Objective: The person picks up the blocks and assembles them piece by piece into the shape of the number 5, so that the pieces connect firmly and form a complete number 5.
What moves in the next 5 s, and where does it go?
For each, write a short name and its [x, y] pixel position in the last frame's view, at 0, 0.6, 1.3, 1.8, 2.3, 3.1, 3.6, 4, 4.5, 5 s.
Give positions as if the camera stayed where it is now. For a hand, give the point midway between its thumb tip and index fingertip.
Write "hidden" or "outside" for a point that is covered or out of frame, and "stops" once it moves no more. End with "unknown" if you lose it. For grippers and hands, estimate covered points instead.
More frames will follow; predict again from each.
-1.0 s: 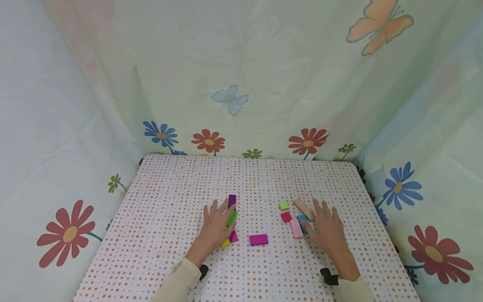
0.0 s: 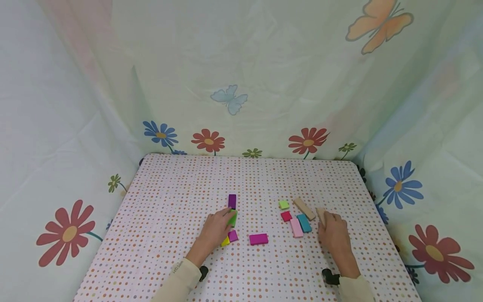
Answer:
green rectangular block: [233, 219] [233, 218] [237, 219] [240, 219] [243, 218] [242, 218] [242, 218] [243, 216] [244, 213] [244, 210]
long plain wooden block: [321, 216] [323, 217] [309, 208] [276, 215] [266, 218] [266, 218] [265, 217] [263, 214] [262, 212] [261, 208]
left hand: [244, 218] [242, 221] [246, 223] [249, 224] [252, 223] [251, 221] [251, 221] [252, 219] [253, 216] [254, 213]
right hand: [335, 218] [336, 222] [323, 212] [290, 217] [279, 220] [283, 225] [283, 222] [281, 218] [281, 215] [281, 209]

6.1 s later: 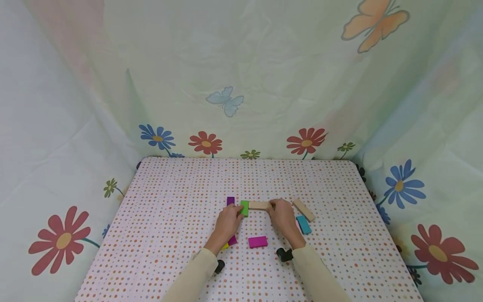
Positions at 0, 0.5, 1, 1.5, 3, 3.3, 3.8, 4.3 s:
dark purple rectangular block: [230, 201] [230, 201] [230, 201] [231, 204] [230, 204] [230, 205] [233, 214] [241, 223]
long plain wooden block: [303, 211] [303, 211] [303, 211] [303, 211] [303, 208] [304, 207] [294, 206] [273, 216]
left hand: [254, 210] [254, 210] [254, 209] [246, 201] [241, 204] [240, 205] [244, 214] [253, 224]
right hand: [279, 204] [279, 203] [279, 203] [294, 200] [315, 209] [315, 207] [305, 207] [284, 218]

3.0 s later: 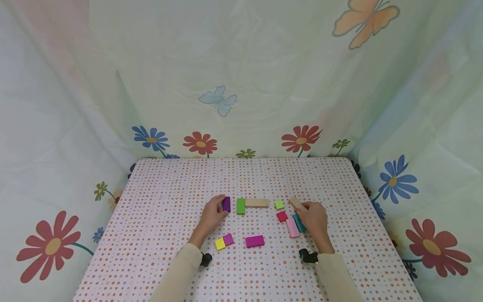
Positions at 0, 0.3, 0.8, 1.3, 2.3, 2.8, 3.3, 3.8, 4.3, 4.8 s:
dark purple rectangular block: [226, 204] [226, 205] [229, 214] [238, 223] [239, 226] [239, 225] [240, 224] stops
long plain wooden block: [298, 206] [299, 205] [289, 205] [268, 216] [261, 222] [261, 223] [261, 223] stops
left hand: [237, 204] [237, 205] [240, 214] [249, 223] [248, 225] [249, 228] [250, 225] stops
right hand: [312, 207] [312, 205] [301, 205] [280, 217] [278, 221] [284, 225] [282, 225] [279, 221] stops

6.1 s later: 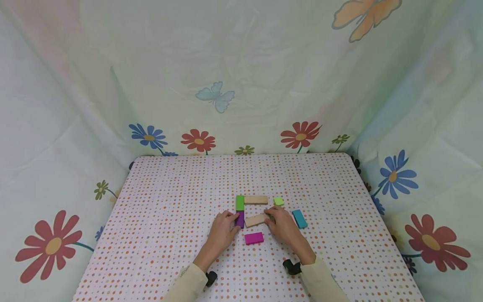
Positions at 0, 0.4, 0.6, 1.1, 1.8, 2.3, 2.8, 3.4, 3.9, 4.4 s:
right hand: [275, 216] [282, 207] [286, 203] [288, 201] [289, 200] [288, 200] [286, 199] stops

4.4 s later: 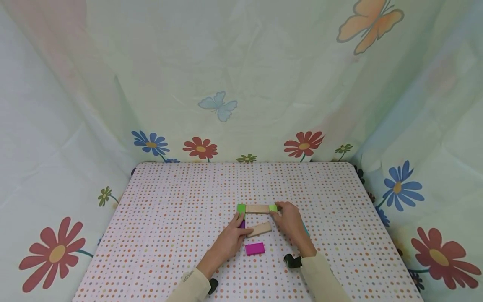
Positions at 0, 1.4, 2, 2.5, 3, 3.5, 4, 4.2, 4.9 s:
right hand: [285, 208] [296, 221] [293, 222] [290, 223] [288, 224] [287, 224] [294, 223] [297, 225] [299, 235]

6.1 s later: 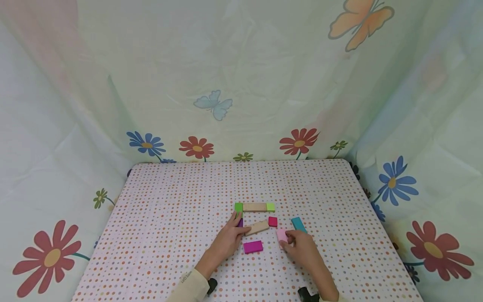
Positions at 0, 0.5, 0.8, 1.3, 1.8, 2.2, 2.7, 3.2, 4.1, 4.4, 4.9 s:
magenta rectangular block: [253, 247] [253, 247] [253, 247] [253, 247] [253, 247] [253, 247] [253, 246] [255, 248] [262, 254] stops
right hand: [294, 238] [288, 238] [287, 237] [287, 236] [288, 235] [283, 235] [267, 247] [268, 248] [276, 244] [284, 226] [284, 225]

